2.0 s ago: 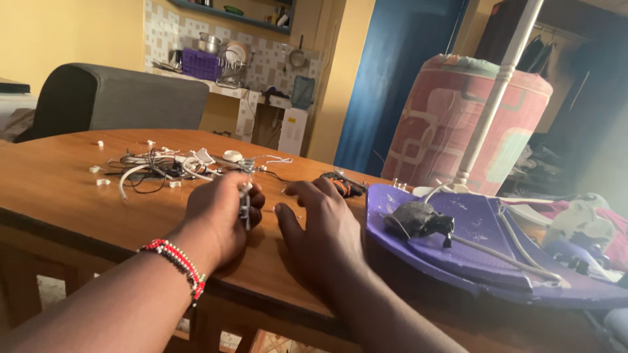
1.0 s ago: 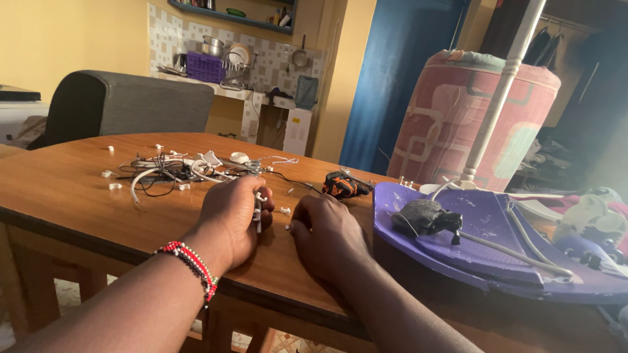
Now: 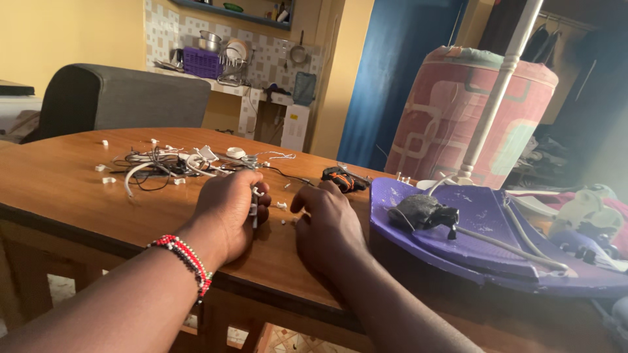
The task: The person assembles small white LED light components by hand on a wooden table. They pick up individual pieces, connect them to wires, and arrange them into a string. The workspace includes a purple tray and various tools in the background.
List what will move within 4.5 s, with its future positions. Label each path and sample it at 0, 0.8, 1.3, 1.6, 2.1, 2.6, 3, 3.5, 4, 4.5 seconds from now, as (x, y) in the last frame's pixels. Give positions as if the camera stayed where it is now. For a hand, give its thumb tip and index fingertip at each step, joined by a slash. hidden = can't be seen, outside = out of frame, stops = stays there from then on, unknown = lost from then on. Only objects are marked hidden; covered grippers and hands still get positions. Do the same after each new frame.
left hand: (259, 173)/(261, 185) (258, 175)/(258, 187) (256, 177)/(258, 190) (257, 175)/(258, 188) (258, 173)/(260, 184) (259, 176)/(259, 187) (260, 177)/(258, 184) (268, 183)/(267, 191) (266, 177)/(272, 182) (271, 177)/(274, 184)
right hand: (298, 222)/(299, 210) (302, 216)/(297, 212) (306, 217)/(303, 207) (309, 206)/(307, 200) (304, 201)/(310, 197) (309, 196)/(313, 189) (304, 202)/(305, 191) (293, 190)/(288, 184) (274, 190)/(271, 171) (273, 188)/(280, 171)

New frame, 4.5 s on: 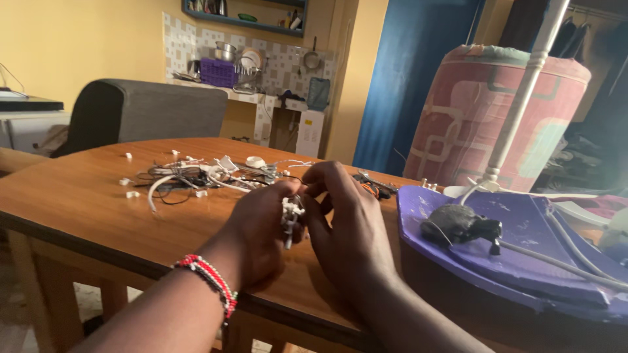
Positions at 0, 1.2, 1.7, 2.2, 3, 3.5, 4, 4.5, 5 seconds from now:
bunch of small white plastic pieces and wire bits: (290, 216) (278, 212) (278, 214) (278, 218) (280, 219) (282, 213) (286, 216) (273, 207) (271, 209)
left hand: (299, 187)/(303, 195) (283, 183)/(285, 195) (284, 183)/(285, 197) (282, 185)/(280, 192) (285, 188)/(284, 199) (288, 189)/(290, 199) (293, 185)/(292, 193) (270, 178)/(279, 185) (260, 174)/(279, 186)
right hand: (304, 200)/(311, 182) (310, 237)/(310, 230) (323, 234)/(317, 232) (344, 252)/(342, 249) (309, 217)/(314, 216) (302, 198)/(313, 196) (301, 203)/(296, 192) (300, 216)/(302, 187) (282, 222)/(286, 218)

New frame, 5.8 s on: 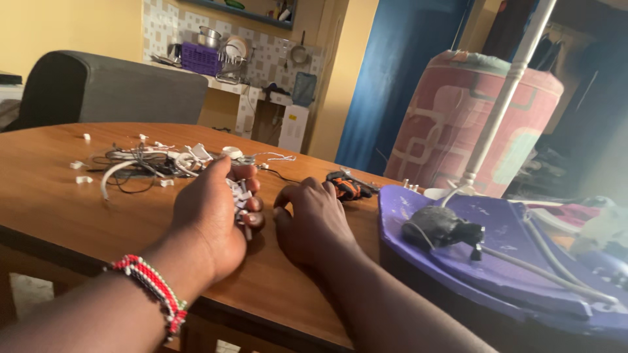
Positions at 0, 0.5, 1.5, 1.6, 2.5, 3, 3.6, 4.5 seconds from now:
bunch of small white plastic pieces and wire bits: (239, 201) (243, 202) (251, 208) (251, 209) (254, 208) (256, 212) (255, 216) (234, 201)
left hand: (226, 160)/(246, 174) (236, 160)/(252, 177) (262, 175)/(259, 189) (266, 176)/(258, 193) (280, 188)/(278, 189) (279, 179)/(274, 189) (281, 177)/(277, 187) (233, 167)/(237, 179)
right hand: (275, 213)/(279, 205) (288, 211)/(292, 208) (286, 196)/(289, 189) (286, 195)/(287, 185) (294, 197)/(298, 179) (291, 194)/(298, 182) (288, 189)/(299, 176) (284, 225)/(290, 223)

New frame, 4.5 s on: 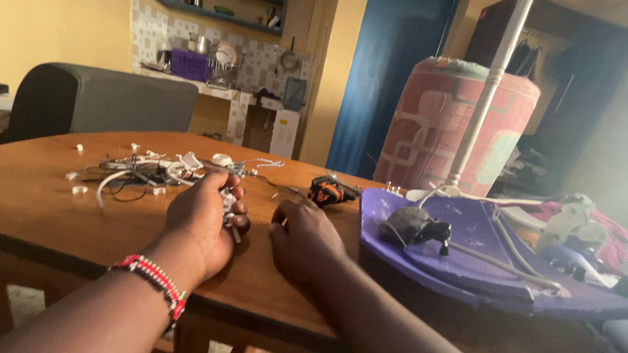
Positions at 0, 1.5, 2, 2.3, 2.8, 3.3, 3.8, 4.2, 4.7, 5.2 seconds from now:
bunch of small white plastic pieces and wire bits: (228, 205) (229, 201) (239, 201) (245, 201) (255, 201) (247, 206) (253, 207) (250, 203) (244, 201) (242, 201)
left hand: (227, 173)/(230, 185) (219, 167)/(225, 181) (237, 172)/(240, 184) (249, 160)/(257, 183) (256, 167)/(263, 191) (246, 175)/(253, 184) (259, 170)/(267, 179) (248, 168)/(260, 184) (235, 166)/(249, 182) (229, 163)/(246, 179)
right hand: (274, 226)/(280, 224) (233, 213)/(238, 214) (264, 201)/(264, 196) (274, 186)/(277, 189) (268, 191)/(264, 182) (278, 186)/(284, 183) (257, 187)/(261, 181) (282, 191)/(283, 181) (242, 220)/(245, 186) (239, 222)/(244, 208)

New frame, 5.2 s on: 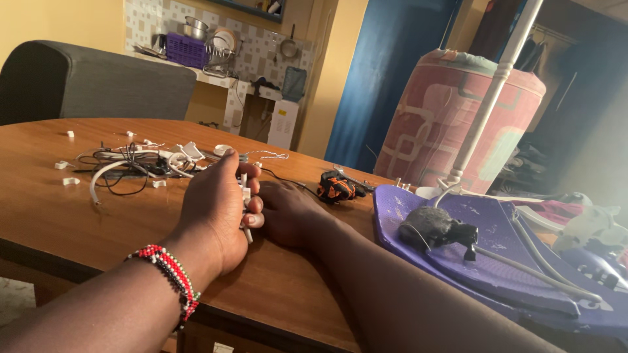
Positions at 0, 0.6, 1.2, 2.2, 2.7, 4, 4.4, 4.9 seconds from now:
bunch of small white plastic pieces and wire bits: (245, 197) (240, 194) (239, 196) (242, 197) (242, 195) (239, 202) (238, 203) (232, 204)
left hand: (231, 154)/(250, 172) (211, 147)/(239, 171) (215, 145)/(247, 170) (225, 149)/(255, 176) (229, 152)/(254, 176) (213, 172)/(250, 182) (210, 167)/(255, 183) (228, 172)/(258, 181)
right hand: (241, 219)/(247, 204) (275, 205)/(268, 201) (283, 216)/(282, 207) (307, 215)/(304, 209) (309, 217)/(305, 209) (306, 173)/(299, 170) (263, 187)/(256, 181) (256, 190)/(247, 182)

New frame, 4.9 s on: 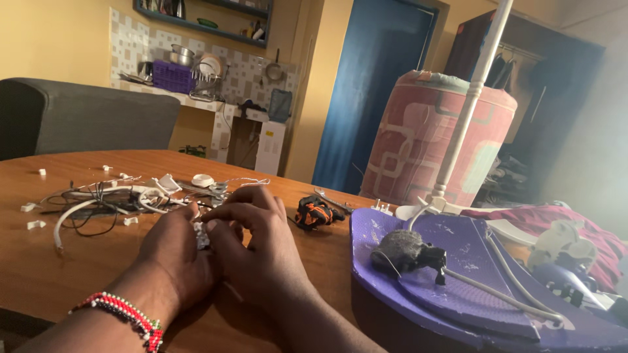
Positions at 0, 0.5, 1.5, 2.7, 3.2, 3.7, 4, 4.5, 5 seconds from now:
bunch of small white plastic pieces and wire bits: (201, 234) (188, 228) (202, 230) (205, 232) (201, 235) (209, 240) (211, 236) (217, 244) (226, 242)
left hand: (196, 203)/(228, 210) (175, 201)/(190, 198) (187, 207)/(205, 205) (179, 195)/(206, 207) (186, 200)/(205, 211) (205, 211)/(208, 211) (200, 204)/(213, 212) (200, 202)/(219, 215) (218, 201)/(242, 222)
right hand: (216, 226)/(209, 217) (221, 251)/(228, 235) (237, 220)/(243, 198) (239, 231)/(239, 227) (270, 228)/(272, 222) (279, 220)/(279, 215) (278, 215)/(276, 216) (266, 212)/(272, 207) (240, 222)/(229, 213)

